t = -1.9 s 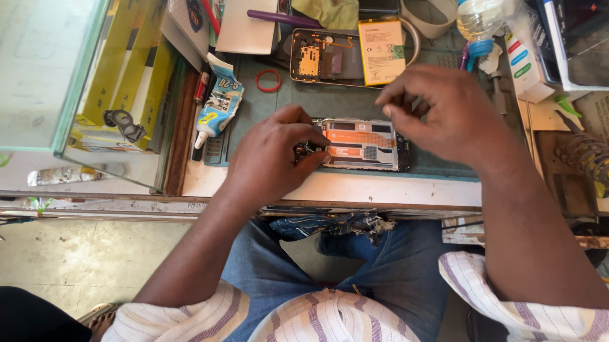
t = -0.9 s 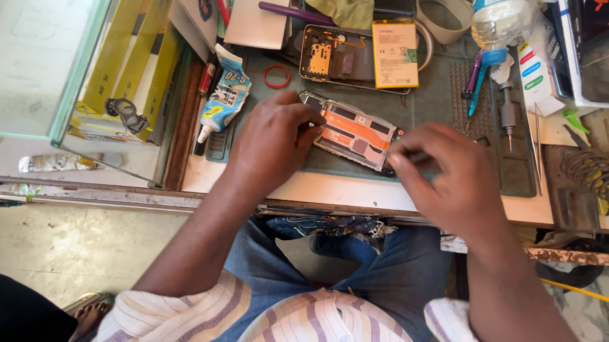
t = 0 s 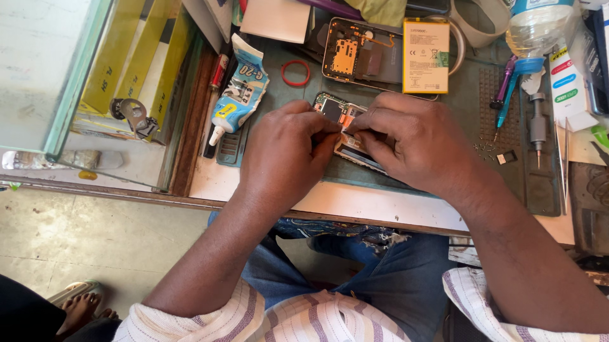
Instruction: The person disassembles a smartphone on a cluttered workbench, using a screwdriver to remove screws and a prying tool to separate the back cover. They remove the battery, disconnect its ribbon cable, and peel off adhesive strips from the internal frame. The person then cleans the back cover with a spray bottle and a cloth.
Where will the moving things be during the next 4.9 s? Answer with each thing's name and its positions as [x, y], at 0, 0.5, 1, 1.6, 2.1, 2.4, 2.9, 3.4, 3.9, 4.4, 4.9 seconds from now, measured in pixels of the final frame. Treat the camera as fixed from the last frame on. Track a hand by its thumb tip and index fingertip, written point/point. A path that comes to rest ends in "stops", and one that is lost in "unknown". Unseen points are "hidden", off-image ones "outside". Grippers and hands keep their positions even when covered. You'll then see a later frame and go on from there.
right hand: [360, 139]/[353, 123] [363, 138]/[354, 125] [366, 137]/[353, 128] [369, 143]/[362, 134] [376, 145]/[367, 135] [379, 148]/[373, 138] [394, 153]/[383, 142] [403, 158]/[395, 144] [409, 159]/[400, 146] [410, 160]/[402, 148] [363, 153]/[361, 141]

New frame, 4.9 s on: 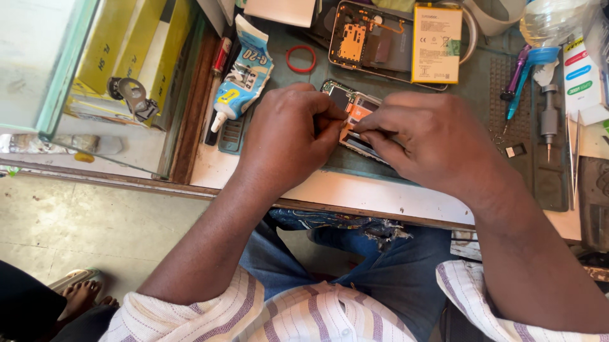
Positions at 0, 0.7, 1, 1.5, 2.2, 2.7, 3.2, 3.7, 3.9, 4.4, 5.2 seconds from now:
clear adhesive strip: hidden hidden hidden hidden hidden hidden hidden hidden hidden [348, 123] [391, 131]
left hand: [339, 123]/[335, 119] [336, 124]/[331, 120] [342, 125]/[332, 120] [339, 125]/[332, 120] [340, 124]/[332, 120] [338, 124]/[332, 120] [339, 123]/[332, 121] [342, 116]/[337, 118] [343, 109]/[335, 112] [349, 111]/[338, 108] [377, 118]/[382, 106]
right hand: [370, 140]/[369, 127] [364, 139]/[355, 128] [371, 141]/[365, 131] [386, 147]/[379, 135] [402, 154]/[396, 142] [406, 158]/[405, 149] [417, 163]/[412, 153] [406, 139]/[404, 129] [404, 148]/[390, 138] [403, 140]/[387, 135] [391, 147]/[392, 129]

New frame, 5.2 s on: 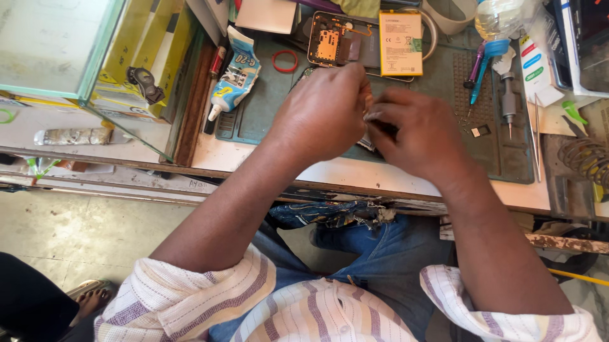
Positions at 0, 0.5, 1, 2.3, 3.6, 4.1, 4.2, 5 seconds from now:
clear adhesive strip: [366, 114] [361, 115] [369, 129] [396, 137] [358, 217] [275, 270] [258, 281] hidden
left hand: [353, 104]/[356, 93] [352, 94]/[348, 97] [333, 89]/[329, 95] [347, 105]/[342, 95] [340, 193]/[348, 193] [361, 308]/[356, 229] [381, 238]/[351, 178] [365, 111]/[359, 110]
right hand: [369, 130]/[368, 114] [376, 118]/[381, 108] [393, 137]/[403, 130] [417, 136]/[419, 131] [383, 133]/[385, 126] [380, 133]/[382, 123] [379, 133]/[382, 123] [380, 128]/[384, 117]

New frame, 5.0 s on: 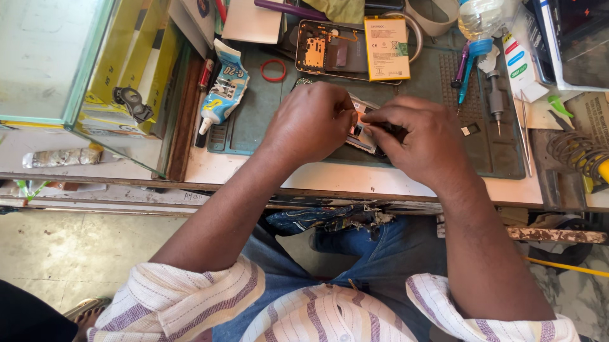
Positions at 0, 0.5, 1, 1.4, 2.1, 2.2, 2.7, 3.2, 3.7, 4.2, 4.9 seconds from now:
right hand: [367, 131]/[370, 119] [356, 139]/[368, 128] [360, 136]/[369, 127] [363, 134]/[369, 126] [360, 136]/[367, 127] [360, 136]/[368, 128] [361, 134]/[367, 128] [363, 132]/[367, 125] [359, 133]/[368, 124] [361, 135]/[371, 128] [375, 138]/[382, 132]

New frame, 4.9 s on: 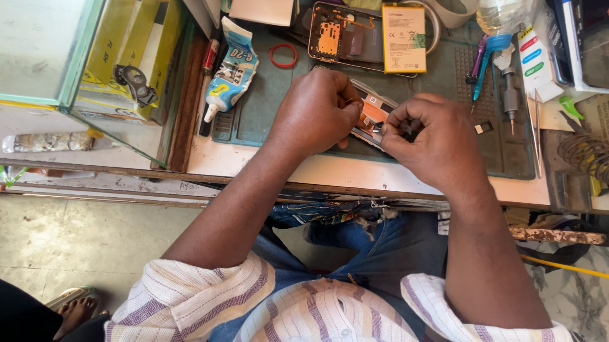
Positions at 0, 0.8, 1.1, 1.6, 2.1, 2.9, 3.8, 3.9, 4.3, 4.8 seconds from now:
opened smartphone with black screen and orange flex cables: [361, 112] [361, 111] [361, 112] [361, 112] [363, 109] [363, 111] [388, 94] [391, 92] [351, 111] [365, 110]
left hand: [357, 106]/[353, 110] [362, 106]/[352, 110] [360, 104]/[353, 110] [360, 105]/[354, 109] [358, 101]/[353, 107] [345, 70]/[341, 63] [342, 92]/[327, 66] [360, 95]/[328, 63] [330, 72]/[318, 39] [376, 46]/[407, 85]
right hand: [388, 133]/[397, 127] [413, 121]/[385, 107] [390, 130]/[386, 111] [394, 136]/[388, 129] [422, 139]/[399, 129] [438, 110]/[436, 73] [396, 122]/[410, 94] [407, 123]/[421, 105] [370, 171]/[394, 135] [436, 117]/[441, 110]

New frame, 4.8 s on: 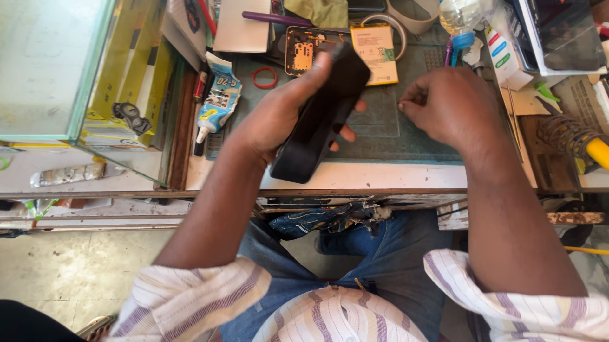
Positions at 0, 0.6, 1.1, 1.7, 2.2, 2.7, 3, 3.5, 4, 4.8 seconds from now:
opened smartphone with black screen and orange flex cables: [321, 113] [348, 105] [357, 92] [353, 93] [360, 93] [368, 96] [377, 93] [366, 92] [369, 91] [378, 68]
thin metal prying blade: hidden hidden [450, 81] [459, 79] [457, 67] [455, 66] [454, 62] [441, 80] [455, 75] hidden
left hand: [319, 56]/[361, 86] [386, 63]/[393, 101] [388, 29]/[416, 79] [383, 27]/[415, 75] [383, 24]/[417, 67] [390, 31]/[419, 75] [394, 30]/[421, 76] [391, 20]/[417, 70] [394, 19]/[425, 68] [398, 17]/outside
right hand: [403, 111]/[408, 104] [424, 92]/[434, 81] [455, 91]/[454, 76] [459, 90]/[456, 79] [453, 85]/[451, 75] [444, 85]/[448, 70] [448, 79]/[447, 67] [446, 88]/[437, 81] [459, 89]/[447, 84] [403, 83]/[411, 50]

